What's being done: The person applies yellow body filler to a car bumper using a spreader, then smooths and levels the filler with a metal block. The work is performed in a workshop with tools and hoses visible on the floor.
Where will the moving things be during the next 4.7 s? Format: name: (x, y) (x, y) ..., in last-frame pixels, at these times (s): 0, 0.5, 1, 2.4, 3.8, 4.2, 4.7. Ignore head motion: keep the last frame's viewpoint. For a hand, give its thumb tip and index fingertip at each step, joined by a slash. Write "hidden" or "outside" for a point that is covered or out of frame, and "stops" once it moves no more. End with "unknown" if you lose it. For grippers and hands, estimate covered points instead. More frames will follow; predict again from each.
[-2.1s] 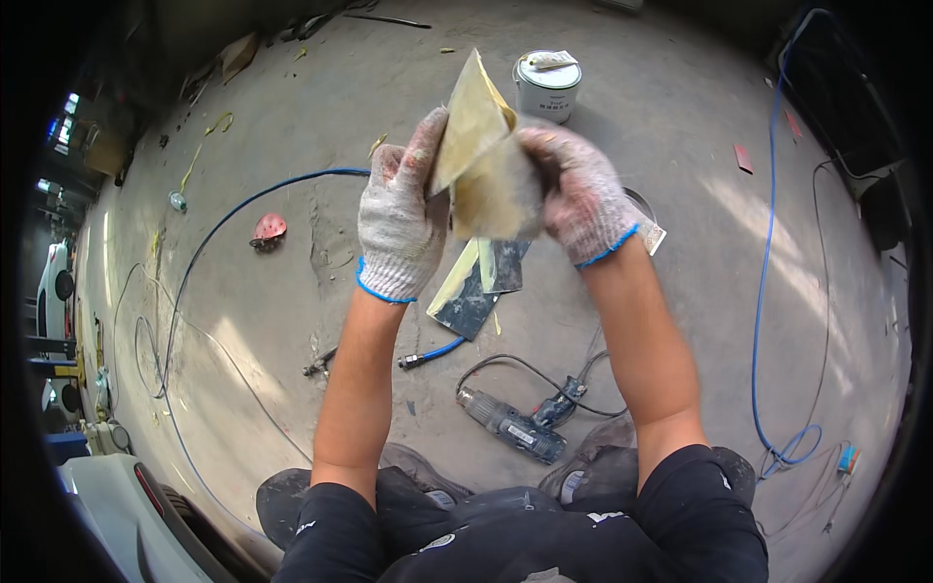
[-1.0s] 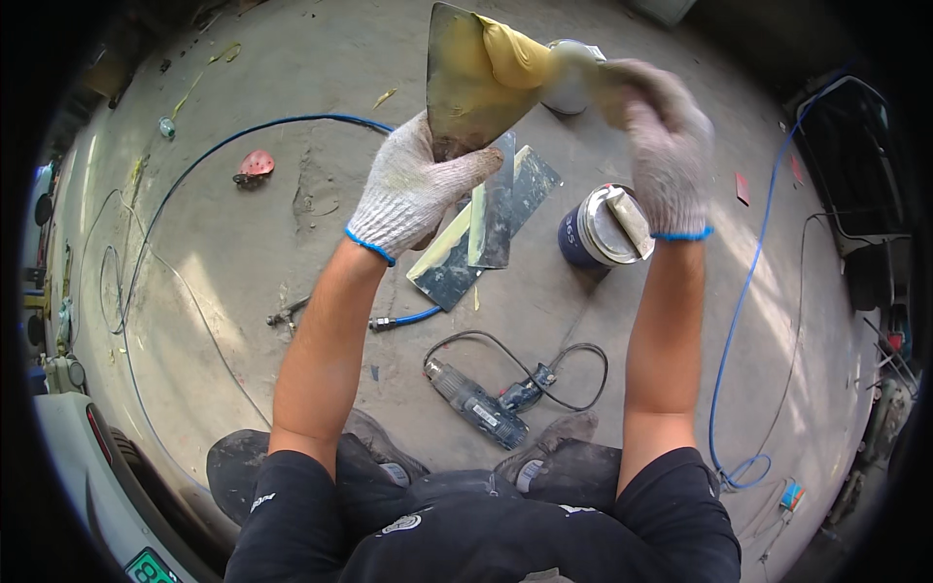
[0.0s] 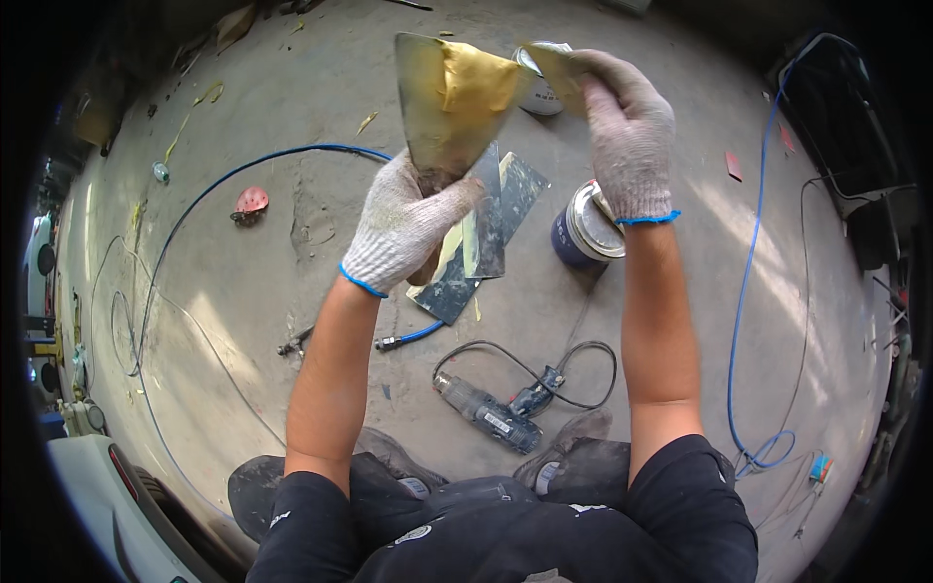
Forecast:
triangular putty knife with wooden handle: (448, 134) (459, 132) (465, 154) (440, 133) (473, 142) (448, 141) (475, 141)
flat rectangular metal spreader: (558, 76) (511, 142) (517, 82) (478, 101) (517, 52) (462, 120) (513, 56)
left hand: (480, 185)/(466, 163) (434, 180)/(449, 117) (491, 197)/(470, 188) (469, 186)/(462, 159) (493, 208)/(481, 187) (475, 193)/(463, 176) (493, 206)/(481, 189)
right hand: (584, 78)/(571, 55) (546, 93)/(537, 88) (542, 85)/(520, 68) (515, 126)/(500, 90) (554, 80)/(540, 53) (516, 134)/(492, 106) (552, 85)/(538, 59)

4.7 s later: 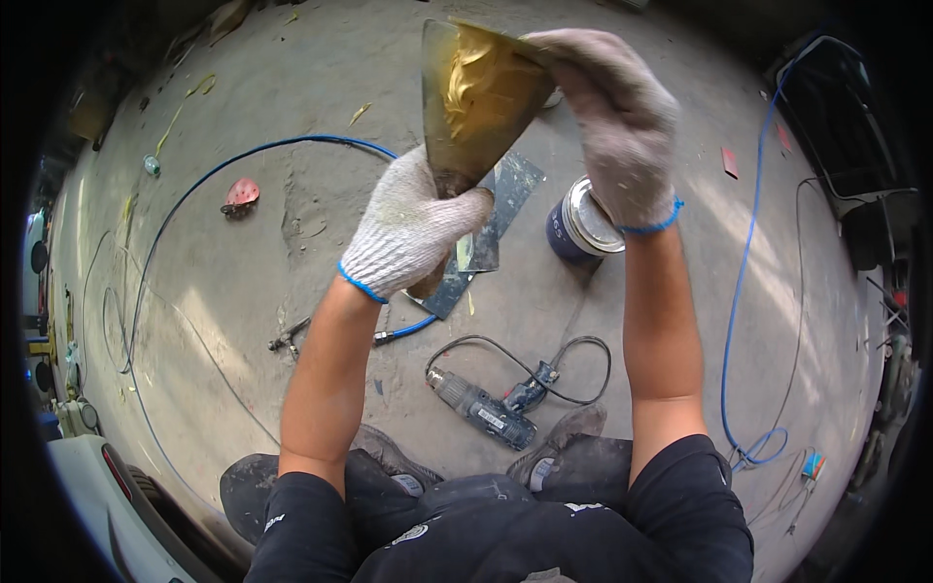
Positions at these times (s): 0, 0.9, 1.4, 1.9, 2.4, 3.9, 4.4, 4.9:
triangular putty knife with wooden handle: (469, 131) (468, 132) (468, 115) (457, 148) (454, 129) (435, 131) (480, 140) (433, 132)
flat rectangular metal spreader: (510, 44) (518, 52) (490, 184) (554, 106) (553, 109) (448, 104) (531, 54) (455, 98)
left hand: (487, 198)/(475, 181) (484, 202)/(474, 182) (427, 143)/(435, 81) (446, 188)/(445, 143) (477, 179)/(457, 158) (473, 178)/(463, 151) (490, 208)/(478, 189) (470, 179)/(458, 163)
right hand: (551, 74)/(536, 47) (558, 71)/(537, 45) (513, 104)/(505, 101) (598, 69)/(590, 58) (562, 82)/(545, 61) (509, 133)/(482, 103) (564, 80)/(545, 49) (519, 126)/(492, 96)

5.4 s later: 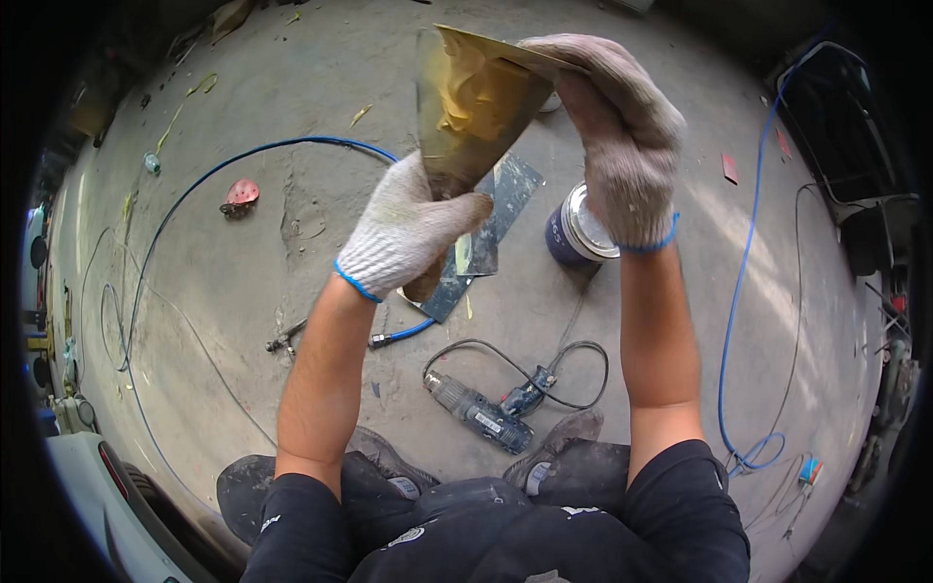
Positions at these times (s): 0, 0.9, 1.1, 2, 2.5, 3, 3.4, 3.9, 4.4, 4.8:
triangular putty knife with wooden handle: (466, 134) (449, 135) (457, 135) (439, 142) (460, 145) (449, 123) (455, 136) (453, 138) (430, 142) (493, 162)
flat rectangular metal spreader: (510, 52) (482, 72) (513, 57) (549, 116) (547, 122) (558, 114) (545, 102) (548, 102) (569, 136) (549, 108)
left hand: (490, 200)/(473, 186) (480, 194)/(465, 178) (484, 195)/(466, 179) (448, 183)/(442, 149) (483, 192)/(461, 182) (486, 178)/(466, 170) (488, 180)/(465, 176) (478, 185)/(455, 177) (466, 209)/(446, 183) (507, 224)/(475, 191)
right hand: (552, 83)/(533, 54) (537, 97)/(516, 66) (547, 78)/(530, 59) (596, 84)/(589, 70) (552, 110)/(534, 99) (572, 96)/(558, 74) (572, 96)/(554, 71) (584, 91)/(566, 60) (560, 71)/(531, 51) (515, 111)/(490, 86)

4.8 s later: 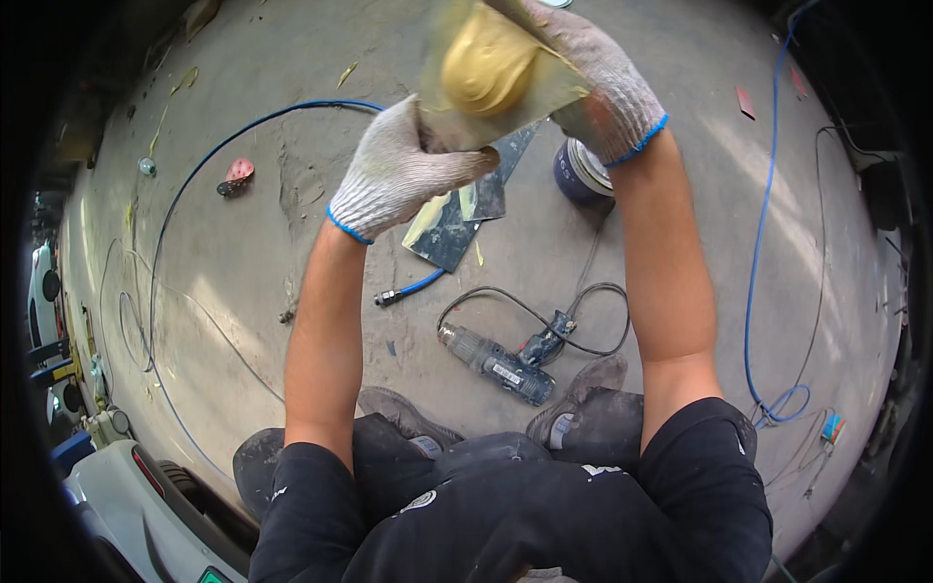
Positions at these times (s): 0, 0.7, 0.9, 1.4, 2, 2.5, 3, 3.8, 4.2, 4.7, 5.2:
triangular putty knife with wooden handle: (478, 95) (417, 82) (416, 78) (431, 77) (457, 102) (480, 95) (400, 75) (165, 224) (270, 566) hidden hidden
flat rectangular metal spreader: (532, 29) (577, 45) (556, 52) (558, 21) (550, 42) (556, 60) (458, 41) outside (68, 438) hidden hidden
left hand: (500, 159)/(465, 129) (450, 132)/(421, 111) (449, 129)/(419, 118) (465, 125)/(437, 114) (468, 150)/(439, 131) (488, 153)/(459, 136) (439, 123)/(419, 100) (184, 266)/(181, 263) outside/(296, 580) unknown
right hand: (492, 36)/(462, 15) outside outside outside outside (510, 21)/(481, 28) (482, 54)/(457, 31) outside unknown

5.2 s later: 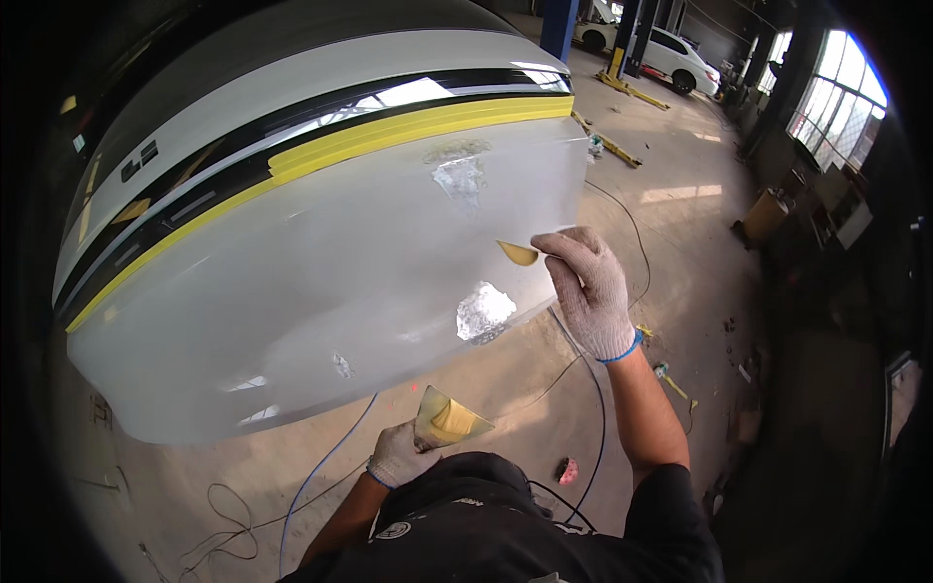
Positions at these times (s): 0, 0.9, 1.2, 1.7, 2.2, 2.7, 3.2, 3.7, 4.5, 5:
triangular putty knife with wooden handle: (443, 424) (446, 406) (434, 411) (424, 408) (417, 412) (413, 408) (425, 408) (421, 370) (470, 273) (446, 247)
flat rectangular metal spreader: (525, 252) (448, 180) (456, 169) (505, 193) (508, 158) (498, 135) (422, 158) (550, 231) (526, 215) (533, 195)
left hand: (435, 450)/(425, 429) (428, 436)/(412, 415) (422, 437)/(405, 413) (418, 434)/(398, 415) (410, 433)/(394, 413) (408, 427)/(397, 406) (415, 431)/(400, 409) (438, 402)/(430, 390) (488, 319)/(479, 304) (470, 297)/(458, 285)
right hand: (554, 259)/(540, 238) (495, 185)/(456, 172) (503, 178)/(470, 166) (543, 188)/(514, 173) (544, 170)/(522, 156) (528, 138)/(506, 127) (470, 166)/(434, 153) (564, 250)/(556, 222) (561, 245)/(540, 217) (564, 214)/(550, 193)

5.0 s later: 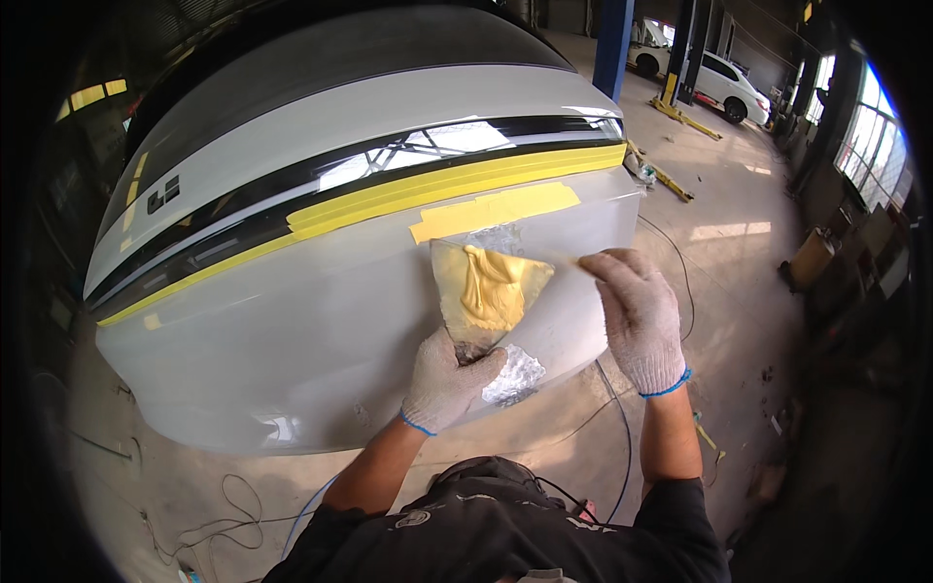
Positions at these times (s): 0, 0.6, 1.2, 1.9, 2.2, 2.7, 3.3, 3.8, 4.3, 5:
triangular putty knife with wooden handle: (484, 303) (421, 416) (419, 416) (433, 376) (470, 387) (357, 370) (376, 404) (385, 407) (385, 415) (406, 406)
flat rectangular metal spreader: (574, 265) (556, 385) (540, 386) (559, 360) (557, 381) (506, 343) (482, 276) (468, 293) (516, 299) (553, 276)
left hand: (502, 357)/(492, 342) (432, 439)/(429, 422) (426, 432)/(424, 418) (441, 406)/(432, 402) (499, 442)/(484, 432) (401, 416)/(390, 409) (417, 431)/(406, 418) (428, 438)/(413, 425) (428, 446)/(413, 432) (444, 442)/(432, 429)
right hand: (604, 288)/(592, 265) (570, 373)/(557, 369) (553, 368)/(548, 371) (564, 355)/(555, 348) (582, 413)/(568, 384) (536, 373)/(516, 343) (483, 321)/(441, 283) (468, 337)/(428, 305) (516, 332)/(484, 307) (553, 307)/(531, 282)

